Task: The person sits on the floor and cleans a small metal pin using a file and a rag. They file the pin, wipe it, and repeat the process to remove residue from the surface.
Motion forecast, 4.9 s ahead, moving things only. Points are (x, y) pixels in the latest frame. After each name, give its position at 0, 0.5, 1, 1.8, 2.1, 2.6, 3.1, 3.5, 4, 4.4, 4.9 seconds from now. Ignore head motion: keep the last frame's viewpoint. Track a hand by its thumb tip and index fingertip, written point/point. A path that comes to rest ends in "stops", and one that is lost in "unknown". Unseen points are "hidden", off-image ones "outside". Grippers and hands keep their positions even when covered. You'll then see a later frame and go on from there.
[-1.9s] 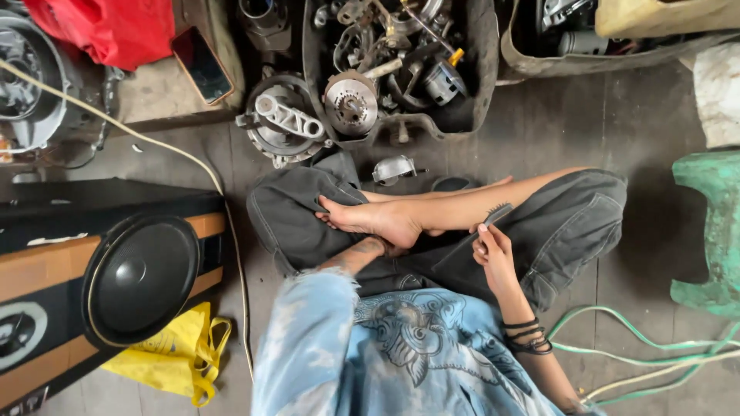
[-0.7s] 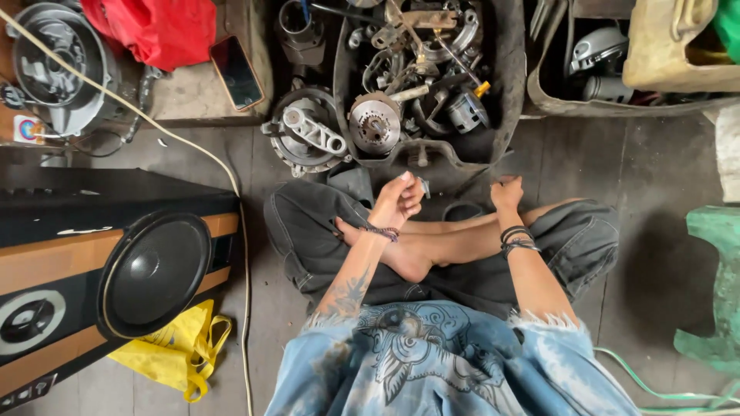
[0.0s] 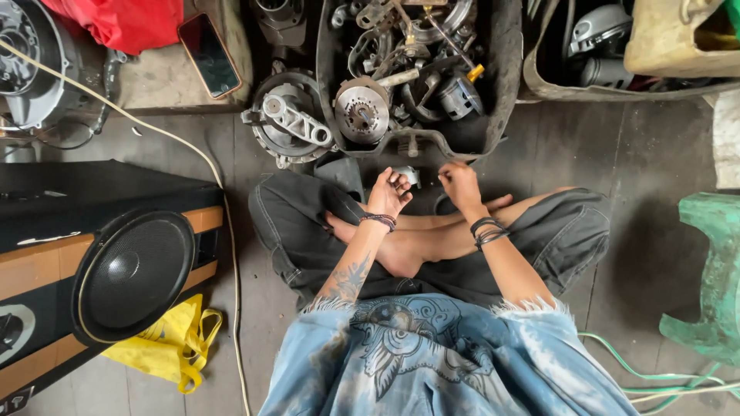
small metal pin: hidden hidden hidden (427, 179) (421, 211) (450, 310) (459, 379) (459, 387) outside (510, 362) (503, 367)
left hand: (390, 165)/(392, 178) (393, 168)/(403, 175) (442, 166)/(458, 170) (382, 183)/(396, 171) (414, 208)/(425, 163) (447, 308)/(445, 302) (445, 354)/(446, 333) (444, 341)/(432, 341) (475, 373)/(462, 361) (491, 342)/(487, 337) (478, 333)/(480, 324)
right hand: (440, 176)/(441, 171) (444, 178)/(446, 171) (520, 193)/(499, 159) (425, 183)/(428, 174) (421, 219)/(419, 208) (456, 292)/(458, 277) (466, 367)/(477, 355) outside/(478, 369) outside/(492, 366) (496, 338)/(502, 321) (501, 358)/(499, 329)

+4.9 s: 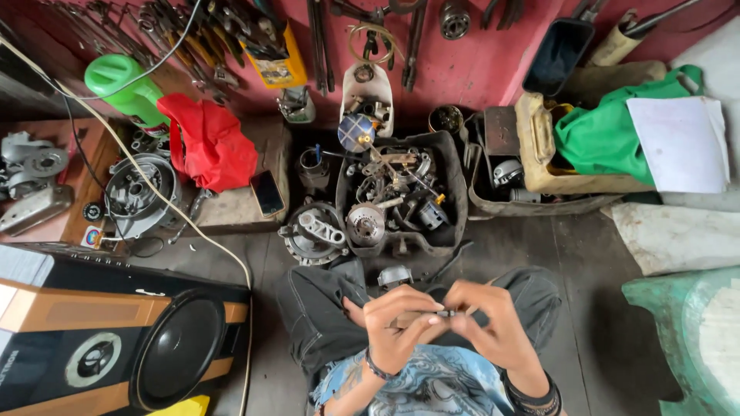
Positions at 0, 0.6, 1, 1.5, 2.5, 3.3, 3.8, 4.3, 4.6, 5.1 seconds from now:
small metal pin: (446, 313) (445, 317) (440, 304) (436, 288) (424, 286) (423, 285) (423, 286) (423, 283) (431, 293) (420, 290)
left hand: (437, 317)/(435, 306) (430, 325)/(429, 315) (429, 311)/(426, 300) (428, 295)/(426, 286) (419, 292)/(418, 284) (416, 277)/(410, 282) (413, 279)/(413, 282) (416, 284)/(411, 281) (422, 289)/(423, 288) (416, 288)/(416, 293)
right hand: (449, 319)/(449, 311) (442, 335)/(446, 300) (439, 316)/(440, 294) (444, 284)/(436, 285) (432, 294)/(432, 287) (430, 293)/(432, 277) (433, 292)/(439, 277) (434, 293)/(440, 281) (434, 295)/(445, 285) (434, 291)/(429, 292)

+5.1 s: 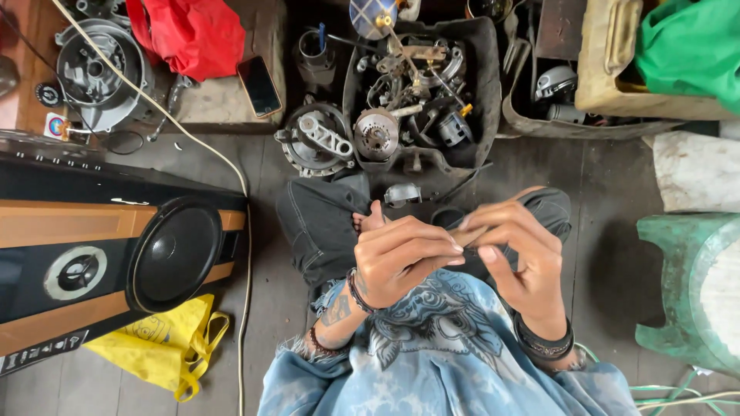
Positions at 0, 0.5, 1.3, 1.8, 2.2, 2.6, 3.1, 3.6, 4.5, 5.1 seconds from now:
small metal pin: (465, 247) (468, 257) (465, 254) (460, 252) (458, 254) (463, 254) (460, 251) (453, 242) (452, 240) (466, 227)
left hand: (460, 244)/(460, 252) (458, 250)/(458, 253) (451, 253)/(453, 255) (447, 244)/(448, 252) (448, 239)/(450, 250) (449, 246)/(450, 254) (445, 246)/(447, 251) (442, 225)/(441, 227) (448, 218)/(429, 249) (461, 210)/(436, 248)
right hand: (481, 248)/(469, 243) (466, 263)/(475, 238) (461, 279)/(476, 230) (473, 266)/(452, 245) (468, 253)/(454, 258) (462, 260)/(462, 250) (459, 269)/(466, 227) (454, 238)/(453, 236) (453, 236)/(449, 235) (473, 228)/(472, 223)

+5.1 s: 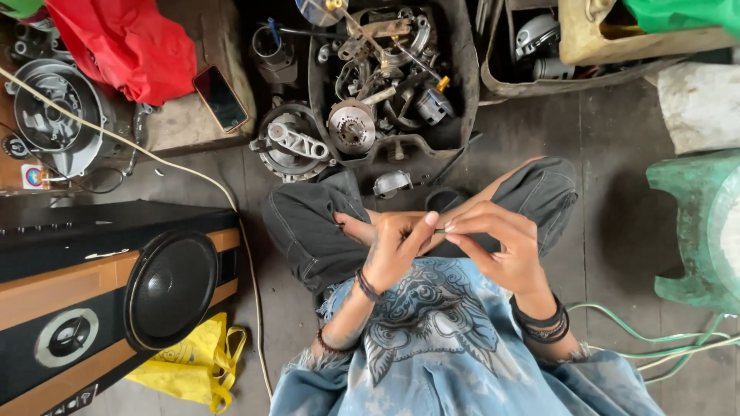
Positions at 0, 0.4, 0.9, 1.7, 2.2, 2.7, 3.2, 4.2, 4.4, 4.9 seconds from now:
small metal pin: (441, 230) (451, 219) (450, 216) (448, 210) (404, 197) (372, 204) (380, 194) (454, 279) (456, 285) (431, 252)
left hand: (434, 211)/(413, 255) (455, 224)/(451, 200) (445, 198)/(425, 235) (438, 194)/(422, 230) (396, 192)/(407, 215) (370, 206)/(375, 197) (384, 200)/(379, 187) (441, 284)/(434, 280) (444, 291)/(437, 285) (431, 263)/(428, 228)
right hand: (447, 231)/(444, 228) (461, 218)/(460, 207) (461, 214)/(457, 207) (458, 215)/(453, 206) (443, 187)/(434, 185) (426, 187)/(432, 181) (438, 183)/(438, 179) (468, 280)/(469, 270) (460, 289)/(462, 275) (496, 228)/(469, 199)

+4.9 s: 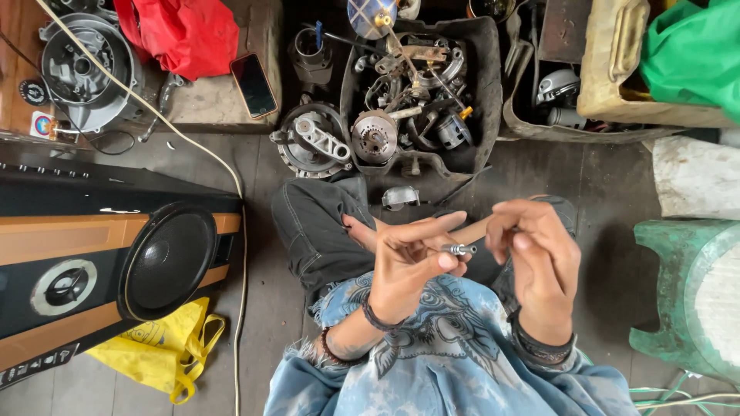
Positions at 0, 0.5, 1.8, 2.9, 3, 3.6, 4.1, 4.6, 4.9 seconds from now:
small metal pin: (459, 250) (475, 267) (486, 287) (503, 288) (504, 289) (504, 289) (514, 286) (495, 289) (498, 291)
left hand: (459, 259)/(459, 227) (472, 279)/(468, 257) (475, 296)/(474, 281) (487, 299)/(486, 283) (486, 299)/(487, 284) (482, 300)/(491, 292) (484, 297)/(497, 289) (477, 301)/(481, 288) (477, 302)/(482, 290)
right hand: (522, 236)/(498, 207) (544, 257)/(594, 224) (510, 290)/(547, 278) (520, 290)/(556, 287) (518, 291)/(556, 288) (513, 292)/(526, 286) (510, 289)/(514, 272) (503, 290)/(508, 282) (500, 293)/(522, 287)

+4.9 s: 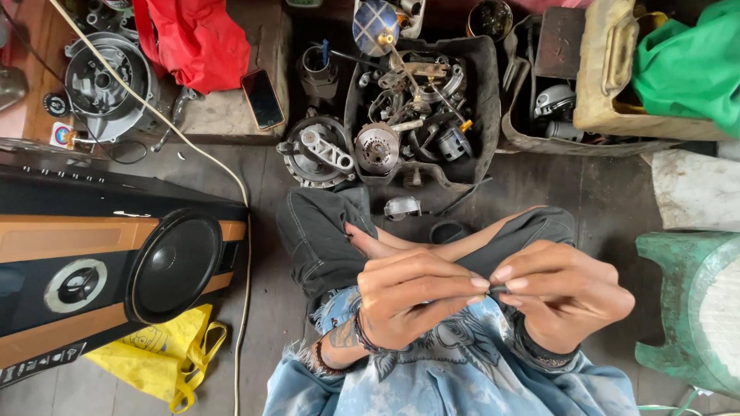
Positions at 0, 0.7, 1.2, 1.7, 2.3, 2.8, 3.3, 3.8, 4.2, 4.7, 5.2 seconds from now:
left hand: (474, 299)/(478, 286) (478, 304)/(487, 296) (470, 297)/(478, 287) (472, 305)/(482, 295) (471, 303)/(478, 292) (469, 296)/(476, 286) (471, 301)/(480, 292) (471, 306)/(487, 298) (471, 302)/(481, 292) (470, 298)/(478, 288) (471, 300)/(485, 295)
right hand: (497, 293)/(518, 286) (503, 297)/(510, 281) (511, 289)/(518, 274) (499, 298)/(501, 286) (493, 294)/(499, 281) (485, 291)/(498, 280) (501, 304)/(512, 276) (509, 306)/(498, 295) (490, 291)/(502, 282) (501, 302)/(500, 272) (495, 285)/(489, 289)

